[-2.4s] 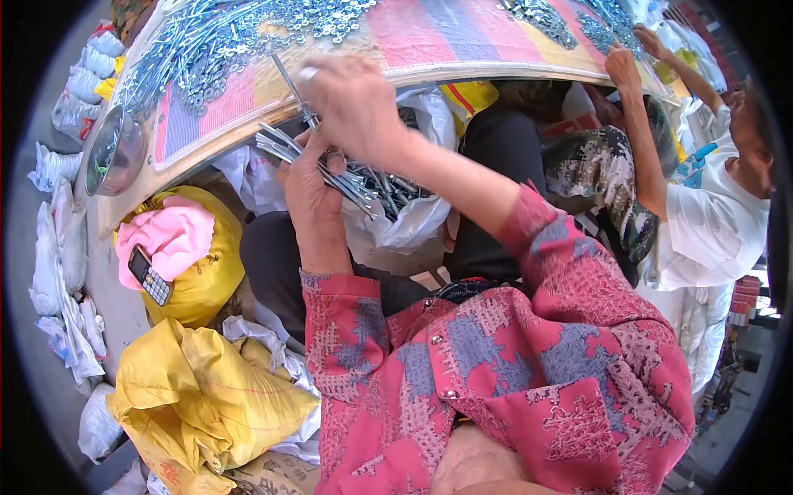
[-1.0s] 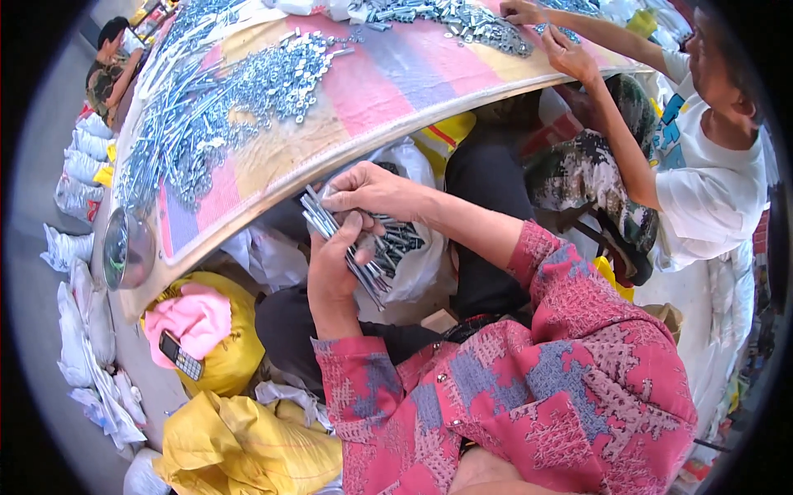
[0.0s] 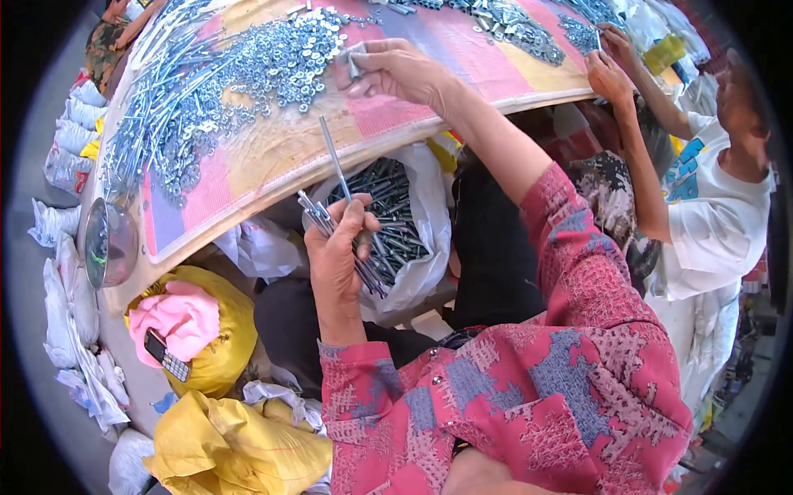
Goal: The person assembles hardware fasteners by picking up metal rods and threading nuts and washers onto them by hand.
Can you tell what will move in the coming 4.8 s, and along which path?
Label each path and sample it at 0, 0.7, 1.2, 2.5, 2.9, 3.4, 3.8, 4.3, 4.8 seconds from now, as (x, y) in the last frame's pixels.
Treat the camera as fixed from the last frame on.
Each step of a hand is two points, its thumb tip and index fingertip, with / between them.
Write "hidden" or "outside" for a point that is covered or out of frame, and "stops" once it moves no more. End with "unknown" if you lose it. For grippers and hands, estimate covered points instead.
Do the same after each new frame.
bundle of metal rods: (341, 243) (316, 264) (273, 300) (305, 274) (289, 275) (309, 266) (339, 258) (338, 236) (338, 242)
long threaded metal rod: (337, 165) (284, 187) (222, 244) (279, 201) (248, 205) (291, 184) (325, 172) (335, 146) (329, 157)
short metal sleeve: (353, 68) (304, 223) (245, 259) (291, 221) (265, 223) (306, 214) (323, 200) (344, 183) (339, 192)
flat metal washer: hidden hidden hidden hidden hidden (276, 146) (312, 123) (342, 174) (336, 185)
left hand: (358, 200)/(367, 201) (288, 215)/(305, 202) (240, 265)/(249, 240) (302, 231)/(307, 214) (273, 230)/(280, 220) (316, 223)/(322, 210) (341, 215)/(354, 209) (352, 194)/(350, 196) (352, 199)/(349, 200)
right hand: (355, 52)/(345, 59) (286, 219)/(287, 215) (191, 188)/(193, 181) (256, 162)/(255, 155) (230, 139)/(223, 131) (277, 144)/(278, 153) (319, 114)/(310, 130) (344, 55)/(340, 50) (337, 57)/(349, 56)

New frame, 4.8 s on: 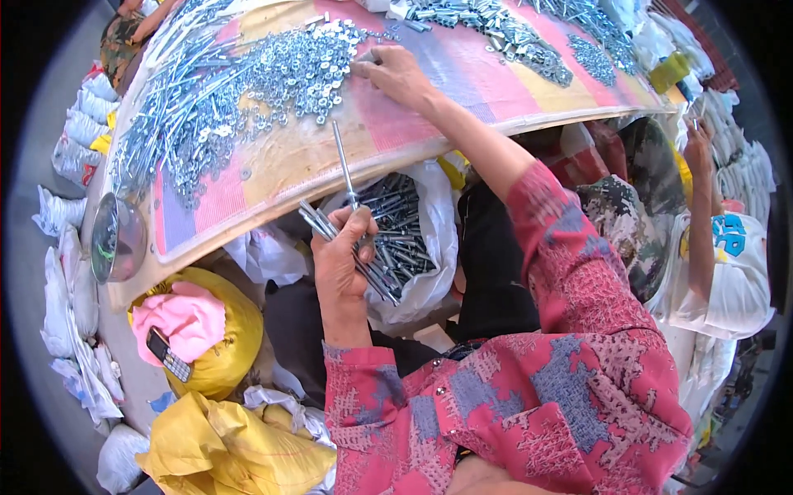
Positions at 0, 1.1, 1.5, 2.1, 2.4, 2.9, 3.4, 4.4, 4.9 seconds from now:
bundle of metal rods: (349, 251) (329, 249) (282, 227) (319, 263) (320, 266) (316, 235) (370, 251) (357, 242) (355, 248)
long threaded metal rod: (344, 167) (300, 166) (289, 160) (280, 176) (319, 182) hidden hidden hidden hidden
long threaded metal rod: hidden hidden hidden hidden hidden hidden (371, 198) (360, 172) (366, 172)
short metal sleeve: (353, 202) (317, 198) hidden hidden hidden hidden hidden hidden hidden
short metal sleeve: hidden hidden hidden hidden hidden hidden hidden (370, 43) (385, 104)
small hex nut: (356, 67) (308, 181) hidden hidden hidden hidden hidden hidden hidden
flat metal washer: (351, 196) (313, 191) hidden hidden hidden hidden hidden hidden hidden
left hand: (365, 210)/(362, 211) (331, 207)/(329, 201) (319, 214)/(321, 196) (327, 224)/(321, 222) (342, 230)/(340, 223) (309, 211)/(322, 208) (379, 221)/(386, 207) (379, 211)/(387, 207) (377, 217)/(387, 223)
right hand: (356, 68)/(367, 67) (327, 188)/(332, 178) (316, 247)/(302, 224) (325, 267)/(301, 255) (325, 217)/(330, 207) (354, 253)/(360, 216) (363, 180)/(358, 190) (369, 32)/(361, 35) (391, 90)/(375, 96)

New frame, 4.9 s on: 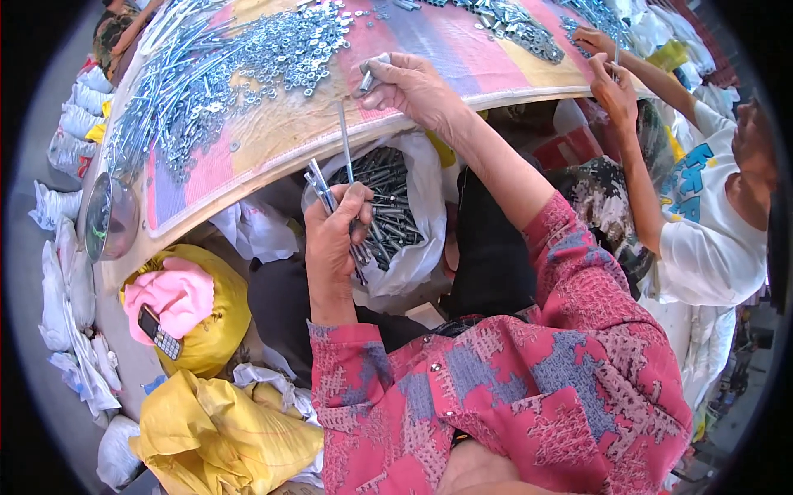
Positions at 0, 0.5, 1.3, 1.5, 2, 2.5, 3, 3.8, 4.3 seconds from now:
bundle of metal rods: (337, 220) (291, 245) (274, 260) (277, 258) (269, 251) (279, 243) (323, 228) (329, 223) (332, 219)
long threaded metal rod: (347, 146) (278, 167) (241, 189) (256, 185) (232, 185) (254, 171) (314, 146) (331, 140) (342, 136)
short metal sleeve: (365, 82) (285, 185) (261, 212) (270, 208) (270, 200) (270, 193) (327, 179) (339, 174) (347, 171)
flat metal washer: hidden hidden hidden hidden hidden (246, 96) (298, 104) (327, 142) (346, 166)
left hand: (358, 189)/(368, 195) (308, 207)/(317, 209) (269, 218)/(275, 204) (281, 218)/(285, 209) (260, 208)/(268, 197) (281, 199)/(288, 193) (335, 189)/(342, 186) unknown
right hand: (370, 69)/(356, 75) (273, 167)/(280, 171) (233, 144)/(241, 130) (235, 131)/(252, 137) (253, 197)/(248, 184) (245, 101)/(257, 95) (299, 92)/(302, 108) (356, 26)/(367, 30) (329, 85)/(338, 94)

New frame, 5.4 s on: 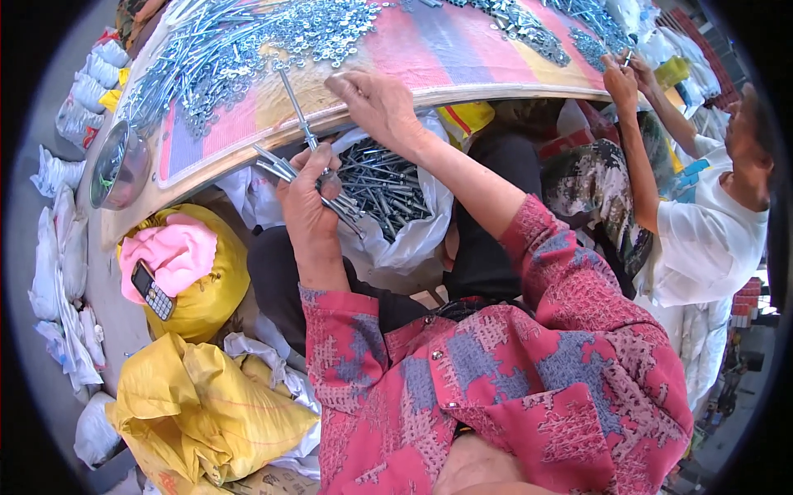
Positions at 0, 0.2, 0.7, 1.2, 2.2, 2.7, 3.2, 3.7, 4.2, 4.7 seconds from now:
bundle of metal rods: (310, 188) (272, 170) (304, 194) (300, 197) (385, 179) (376, 182) (363, 180) (375, 182) (349, 202) (340, 216)
long threaded metal rod: (299, 111) (290, 115) (274, 91) (294, 117) hidden hidden hidden hidden hidden hidden
long threaded metal rod: hidden hidden hidden hidden (388, 135) (384, 116) (378, 120) (415, 137) (374, 134) (360, 140)
short metal sleeve: hidden hidden hidden hidden hidden hidden (399, 36) (408, 152) (367, 163) (336, 165)
left hand: (324, 150)/(321, 148) (319, 152)/(321, 149) (317, 157)/(310, 152) (316, 158)/(315, 156) (395, 152)/(407, 151) (384, 151)/(395, 163) (386, 153)/(393, 158) (405, 170)/(412, 176) (370, 173)/(377, 183) (356, 183)/(362, 193)
right hand: (325, 103)/(331, 101) (302, 206)/(288, 193) (294, 186)/(283, 166) (309, 150)/(311, 150) (379, 116)/(380, 130) (438, 4)/(442, 4) (409, 33)/(404, 42) (398, 99)/(397, 106) (387, 87)/(383, 100) (371, 77)/(376, 96)

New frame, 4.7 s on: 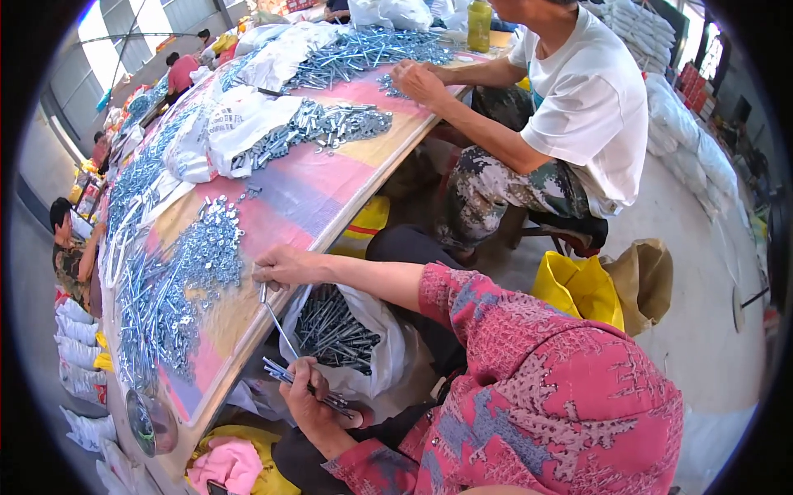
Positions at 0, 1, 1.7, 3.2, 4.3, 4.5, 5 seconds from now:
bundle of metal rods: (307, 387) (279, 412) (282, 398) (280, 394) (300, 355) stops
long threaded metal rod: (281, 329) (231, 375) (236, 362) (241, 349) (267, 301) stops
short metal sleeve: (280, 356) (247, 384) (255, 370) (258, 360) (286, 321) stops
flat metal washer: hidden hidden hidden (221, 331) (284, 318) stops
left hand: (301, 360)/(311, 362) (255, 388)/(262, 380) (261, 372)/(263, 363) (266, 364)/(272, 358) (294, 325)/(295, 327) stops
right hand: (256, 278)/(272, 287) (220, 365)/(231, 361) (225, 302)/(225, 296) (212, 326)/(223, 326) (236, 198)/(233, 194) (238, 203)/(238, 198) (243, 276)/(246, 277)

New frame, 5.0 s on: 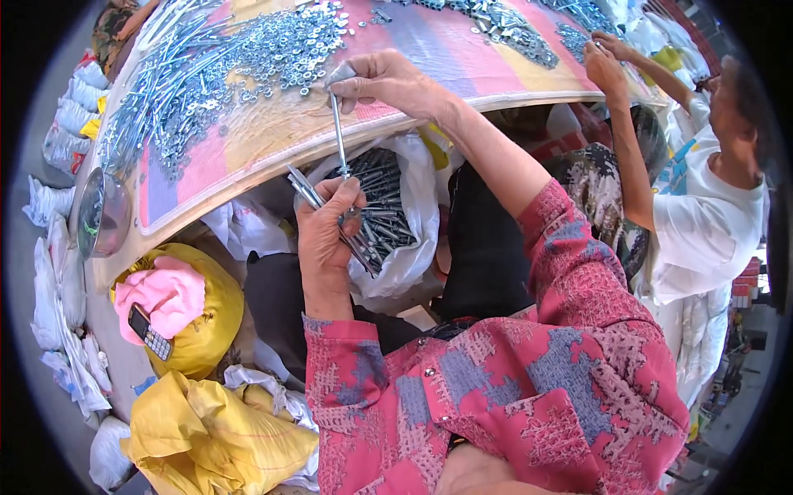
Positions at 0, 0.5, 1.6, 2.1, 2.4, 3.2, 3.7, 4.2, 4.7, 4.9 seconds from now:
bundle of metal rods: (335, 220) (315, 228) (306, 218) (238, 211) (285, 230) (356, 219) (345, 212) (337, 214) (324, 230) (317, 241)
long threaded metal rod: (339, 136) (324, 139) (272, 134) (252, 151) (296, 135) hidden hidden hidden hidden hidden
long threaded metal rod: hidden hidden hidden hidden hidden (349, 171) (355, 133) (330, 137) (332, 153) (325, 161)
short metal sleeve: (344, 172) (329, 180) (292, 166) (271, 181) hidden hidden hidden hidden hidden hidden
short metal sleeve: hidden hidden hidden hidden hidden hidden (380, 9) (351, 81) (345, 98) (341, 101)
small hex nut: (332, 90) (318, 90) (284, 153) (267, 174) hidden hidden hidden hidden hidden hidden
flat metal washer: (343, 167) (328, 174) (289, 161) hidden hidden hidden hidden hidden hidden hidden
left hand: (351, 183)/(348, 184) (335, 191)/(336, 189) (292, 177)/(296, 173) (286, 190)/(282, 189) (307, 195)/(308, 192) (363, 179)/(375, 173) (349, 172)/(366, 183) (344, 176)/(355, 181) (340, 194)/(354, 200) (332, 205)/(346, 211)
right hand: (335, 87)/(333, 92) (318, 92)/(322, 100) (290, 178)/(272, 146) (280, 258)/(272, 237) (295, 189)/(294, 175) (351, 146)/(354, 149) (380, 16)/(390, 14) (354, 72)/(337, 72) (350, 88)/(334, 88) (349, 90)/(338, 94)

